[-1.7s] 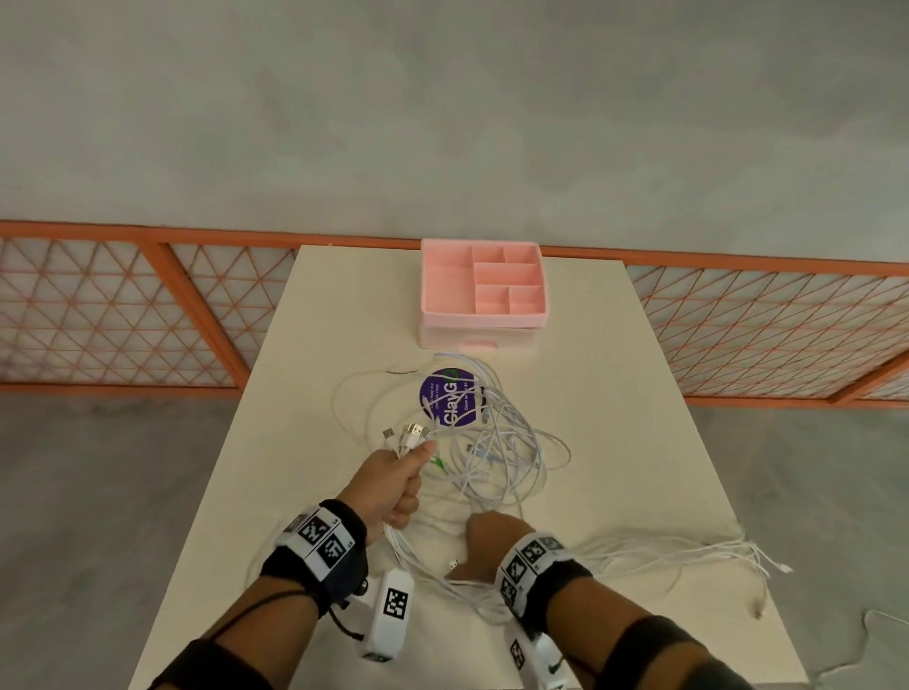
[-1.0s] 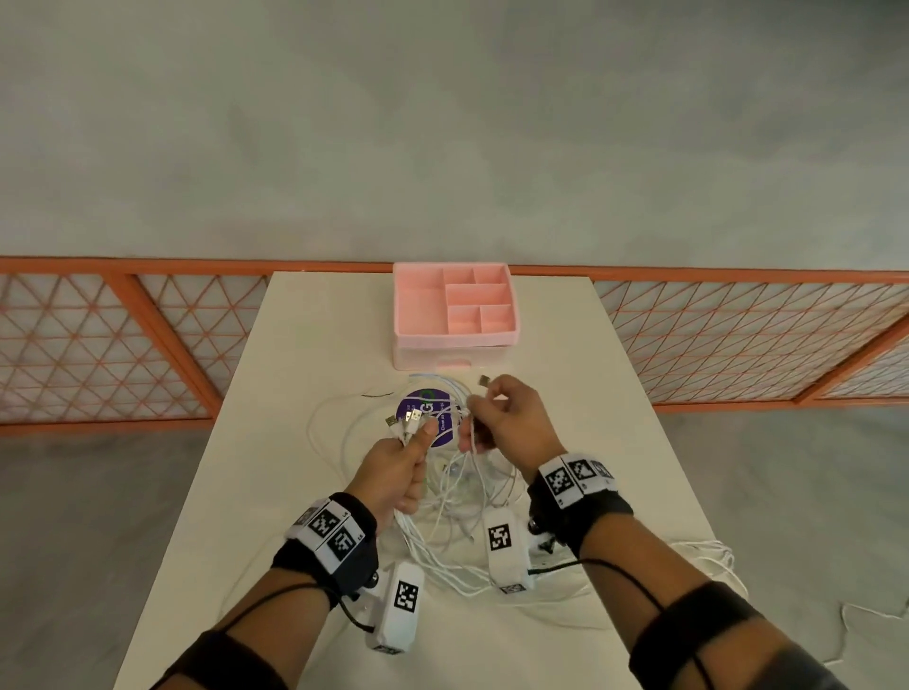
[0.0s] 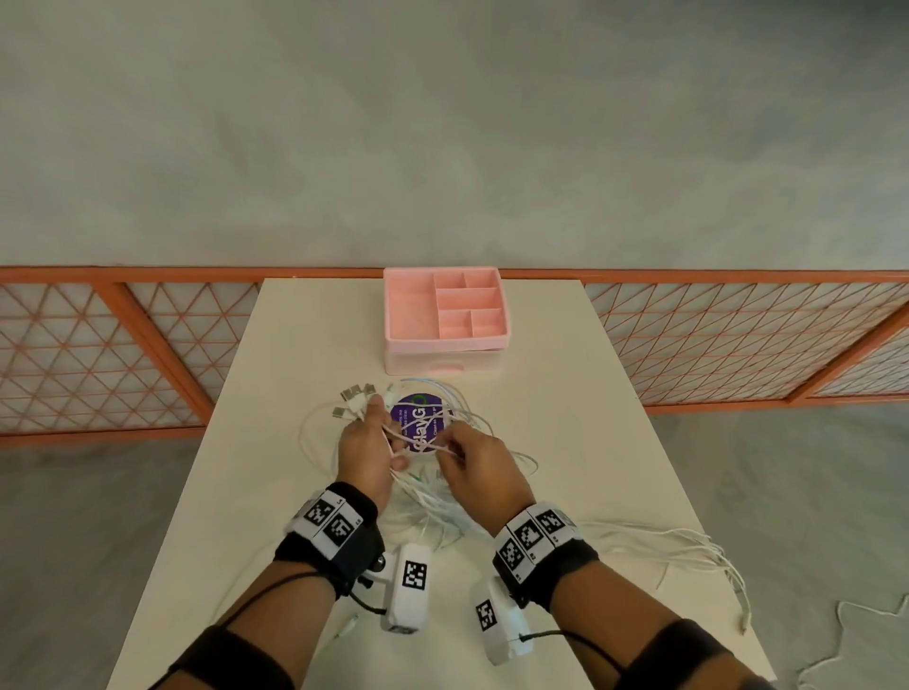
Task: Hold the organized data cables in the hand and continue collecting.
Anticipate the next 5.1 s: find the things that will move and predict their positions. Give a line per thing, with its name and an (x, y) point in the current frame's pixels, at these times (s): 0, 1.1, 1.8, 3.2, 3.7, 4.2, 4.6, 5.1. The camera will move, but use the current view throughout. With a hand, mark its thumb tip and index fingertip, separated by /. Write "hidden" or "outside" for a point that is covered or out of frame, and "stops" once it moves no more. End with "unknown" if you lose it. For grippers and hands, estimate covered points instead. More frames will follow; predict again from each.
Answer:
bundle of white data cables: (419, 498) (436, 487) (437, 508) (443, 528) (430, 513) (433, 519) (454, 543) (467, 515)
white cable with green tip: (430, 447) (451, 390) (456, 404) (511, 338) (441, 408) (452, 361) (545, 240) (587, 417)
left hand: (376, 400)/(389, 426) (438, 384)/(442, 407) (433, 405)/(439, 412) (421, 422)/(419, 430) (431, 414)/(427, 421) (423, 418)/(424, 427) (425, 443)/(419, 452) (396, 391)/(411, 409)
right hand: (441, 452)/(438, 450) (459, 389)/(462, 380) (453, 394)/(460, 404) (567, 309)/(549, 299) (439, 407)/(445, 412) (460, 346)/(462, 359) (558, 237)/(548, 252) (663, 347)/(676, 323)

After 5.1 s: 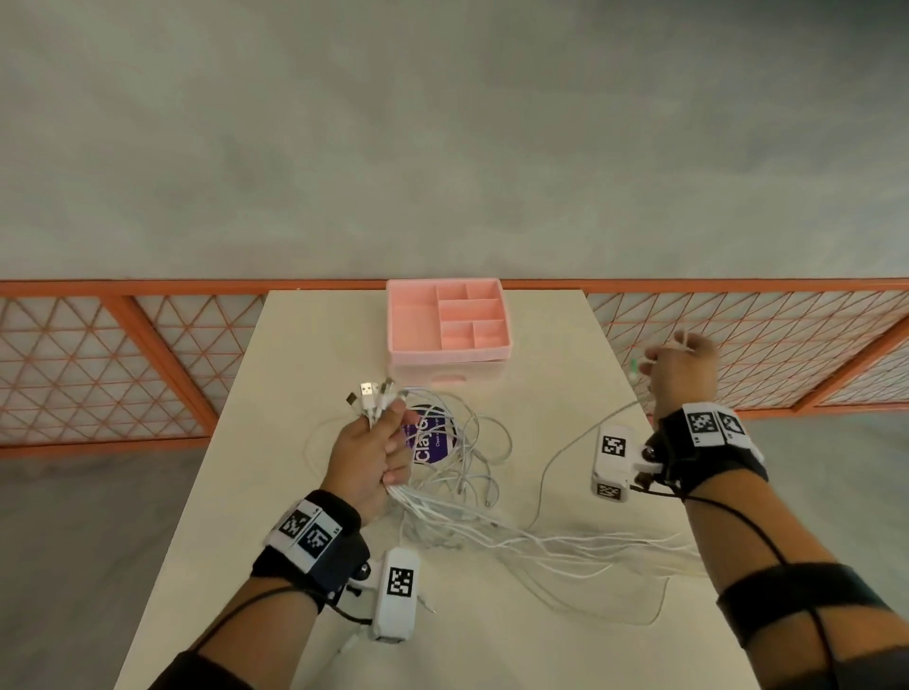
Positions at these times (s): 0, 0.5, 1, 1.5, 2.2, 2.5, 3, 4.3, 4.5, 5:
bundle of white data cables: (469, 529) (478, 455) (425, 441) (502, 509) (440, 579) (424, 584) (435, 538) (442, 491) (424, 505) (458, 557)
thin white cable: (315, 432) (315, 432) (315, 432) (315, 432) (315, 432) (315, 432) (315, 432) (452, 341) (484, 345) (565, 253)
tangle of pale cables: (462, 462) (462, 462) (462, 462) (462, 462) (462, 462) (462, 462) (441, 479) (456, 475) stops
left hand: (398, 404)/(412, 422) (414, 327)/(434, 351) (273, 305)/(298, 322) (364, 395)/(374, 416) (418, 442)/(418, 468) (408, 449)/(409, 476) (408, 410)/(423, 428) (420, 371)/(435, 378) (426, 393)/(433, 411) (429, 434)/(432, 454)
right hand: (665, 359)/(677, 335) (477, 425)/(476, 413) (547, 513)/(560, 525) (725, 464)/(733, 480) (487, 517)/(468, 523) (463, 549)/(457, 553) (444, 488)/(442, 491) (426, 421)/(429, 429) (447, 377)/(452, 383) (578, 258)/(581, 263)

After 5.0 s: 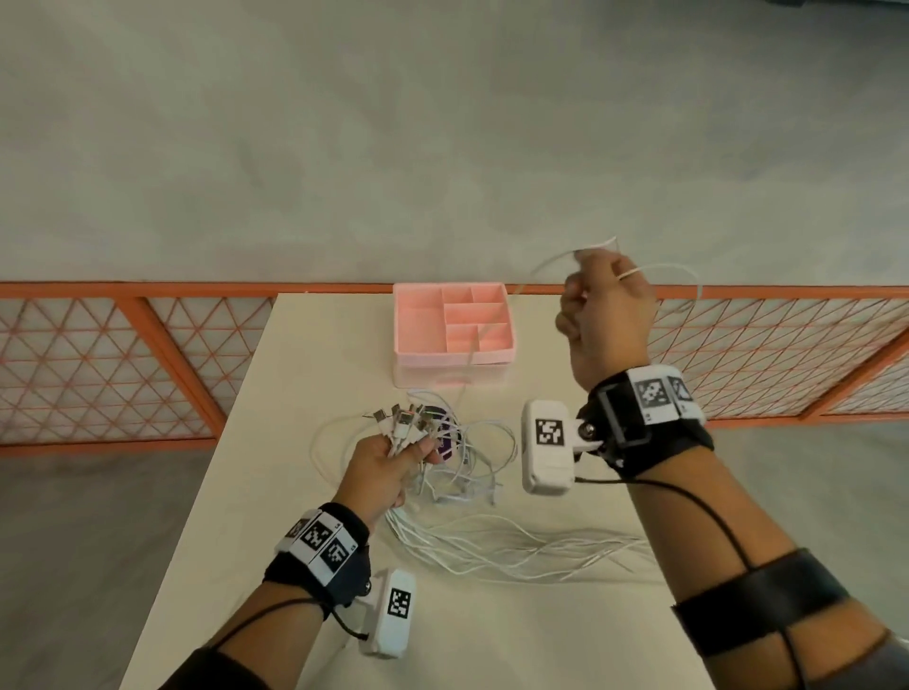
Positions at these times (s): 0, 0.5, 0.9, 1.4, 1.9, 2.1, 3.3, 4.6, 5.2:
bundle of white data cables: (462, 552) (456, 480) (452, 526) (454, 521) (463, 477) (461, 482) (445, 512) (437, 488) (452, 496)
thin white cable: (568, 256) (471, 361) (479, 310) (498, 261) (519, 382) (500, 387) (445, 271) (466, 372) (477, 377)
tangle of pale cables: (466, 462) (462, 451) (459, 440) (459, 451) hidden hidden (445, 408) (446, 436) (455, 446)
left hand: (434, 432)/(437, 452) (443, 356)/(455, 363) (442, 407)/(455, 414) (436, 402)/(443, 410) (437, 357)/(444, 358) (437, 356)/(445, 357) (440, 415)/(450, 408) (432, 385)/(408, 406) (457, 378)/(445, 390)
right hand: (581, 261)/(583, 265) (446, 412)/(441, 413) (462, 324)/(460, 341) (499, 278)/(493, 265) (473, 429)/(478, 424) (480, 438)/(477, 416) (449, 275)/(446, 293) (449, 379)/(463, 398) (474, 420)/(456, 407)

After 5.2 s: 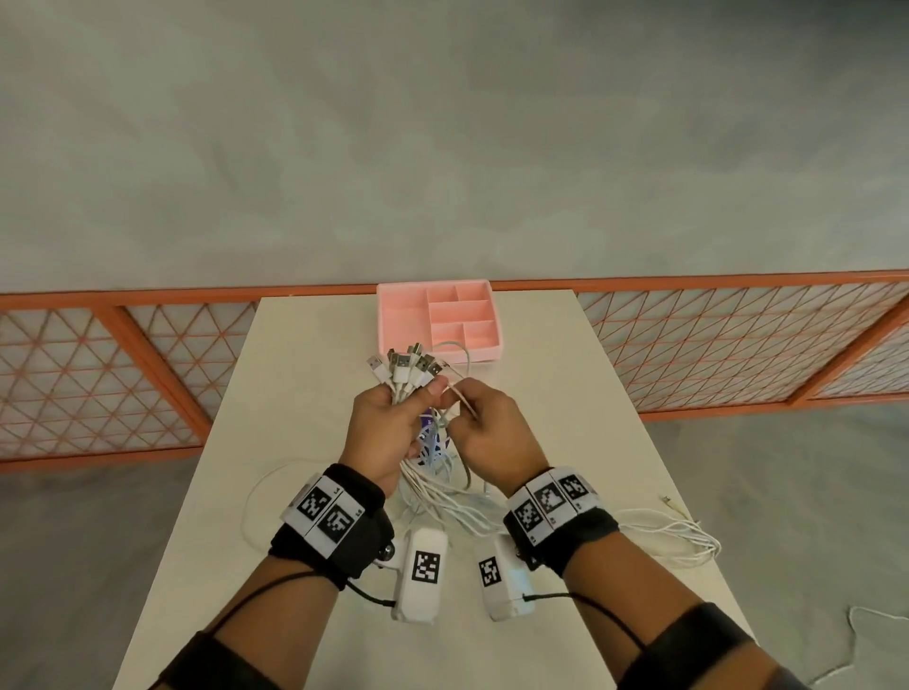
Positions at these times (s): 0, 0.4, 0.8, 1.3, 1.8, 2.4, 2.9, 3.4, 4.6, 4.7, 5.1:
bundle of white data cables: (438, 498) (439, 495) (445, 485) (427, 495) (459, 544) (448, 460) (457, 545) (452, 521) (429, 520) (428, 521) (432, 511)
thin white cable: (460, 377) (455, 387) (463, 383) (471, 326) (569, 199) (464, 366) (497, 254) (551, 387) (530, 383) stops
tangle of pale cables: (436, 448) (435, 447) (437, 441) (439, 444) (445, 477) stops
left hand: (438, 379)/(428, 391) (434, 374)/(423, 387) (441, 366)/(438, 376) (433, 388)/(431, 399) (409, 446)/(408, 452) (439, 338)/(431, 352) (439, 435)/(447, 449) (411, 411)/(411, 435) (420, 432)/(421, 447) (417, 434)/(421, 446) (418, 424)/(439, 429)
right hand: (458, 421)/(439, 408) (442, 408)/(449, 398) (448, 424)/(438, 414) (442, 359)/(448, 377) (600, 151)/(590, 169) (437, 408)/(443, 418) (493, 248)/(482, 253) (593, 398)/(584, 410) (446, 396)/(435, 412) (449, 403)/(442, 412) (428, 430)/(422, 421)

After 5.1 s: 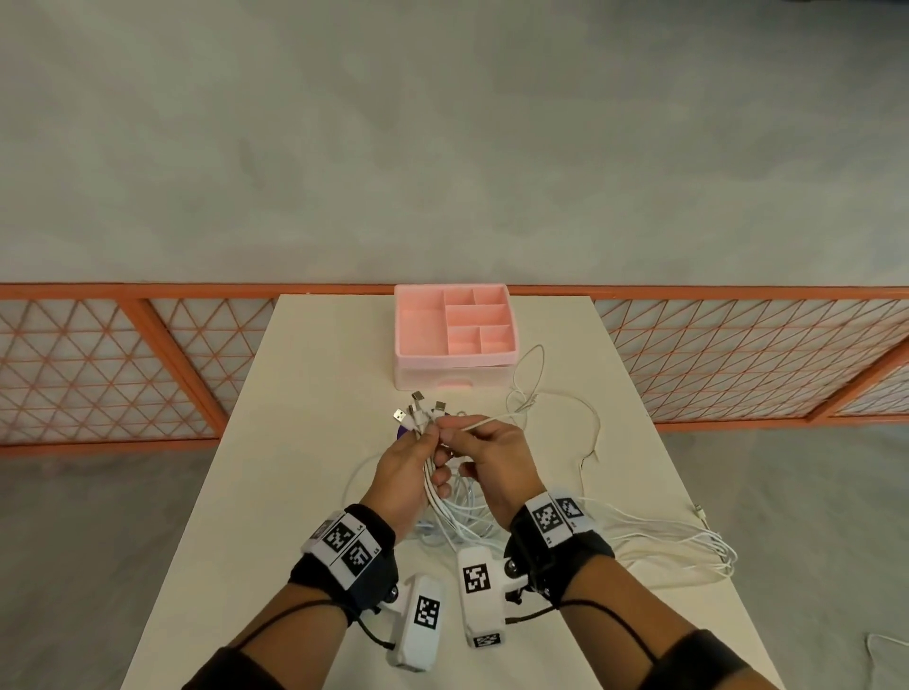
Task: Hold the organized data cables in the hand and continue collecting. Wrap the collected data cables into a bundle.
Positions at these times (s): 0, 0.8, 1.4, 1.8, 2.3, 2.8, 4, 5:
bundle of white data cables: (446, 515) (453, 478) (482, 516) (473, 518) (421, 391) (465, 421) (453, 495) (444, 459)
left hand: (434, 427)/(454, 433) (345, 408)/(349, 418) (350, 405)/(358, 416) (399, 402)/(407, 414) (294, 248)/(309, 262) (252, 270)/(264, 282) (473, 448)/(477, 464) (390, 377)/(398, 382)
right hand: (444, 434)/(439, 425) (590, 403)/(597, 409) (780, 392)/(792, 377) (538, 429)/(553, 417) (473, 453)/(490, 473) (669, 523)/(691, 532) (420, 411)/(417, 398) (450, 488)/(473, 513)

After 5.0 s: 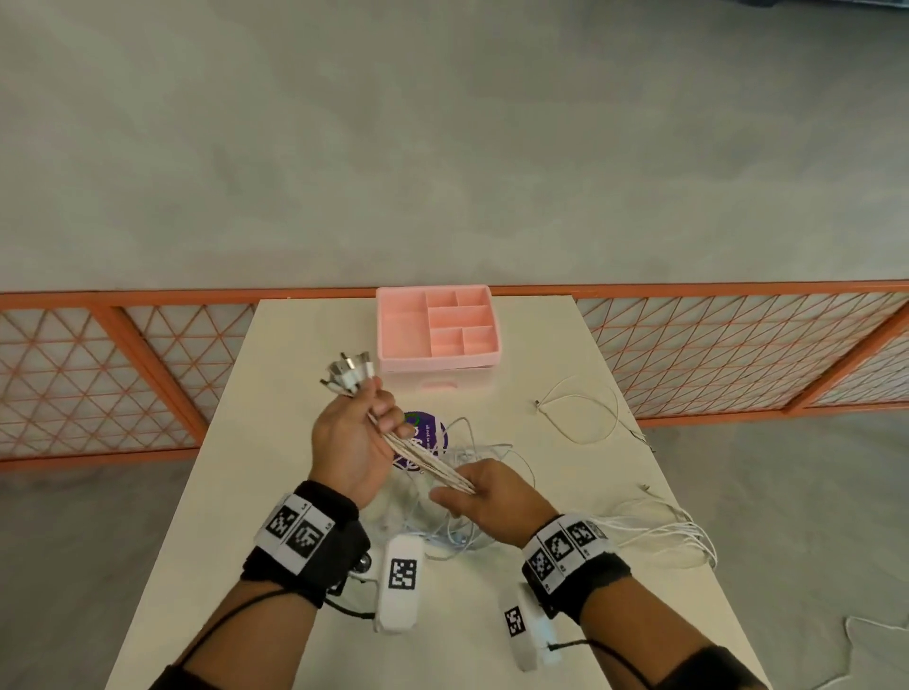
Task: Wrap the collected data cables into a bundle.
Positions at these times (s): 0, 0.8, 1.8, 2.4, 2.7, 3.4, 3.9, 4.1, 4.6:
bundle of white data cables: (426, 462) (436, 569) (365, 551) (348, 517) (366, 504) (386, 470) (402, 497) (407, 491) (411, 519)
tangle of pale cables: (447, 519) (447, 519) (440, 471) (342, 488) (443, 461) (423, 497) (444, 456) (423, 440) (386, 412)
left hand: (370, 382)/(378, 387) (343, 461)/(335, 465) (350, 445)/(331, 465) (337, 413)/(343, 444) (356, 403)/(369, 433) (301, 380)/(312, 390) (373, 373)/(362, 389) (387, 371)/(388, 385) (391, 396)/(398, 411)
right hand: (433, 491)/(457, 516) (510, 619)/(544, 614) (405, 498)/(395, 497) (348, 387)/(350, 401) (370, 409)/(363, 386) (452, 471)/(448, 481) (465, 411)/(449, 412) (424, 396)/(408, 393) (427, 314)/(412, 307)

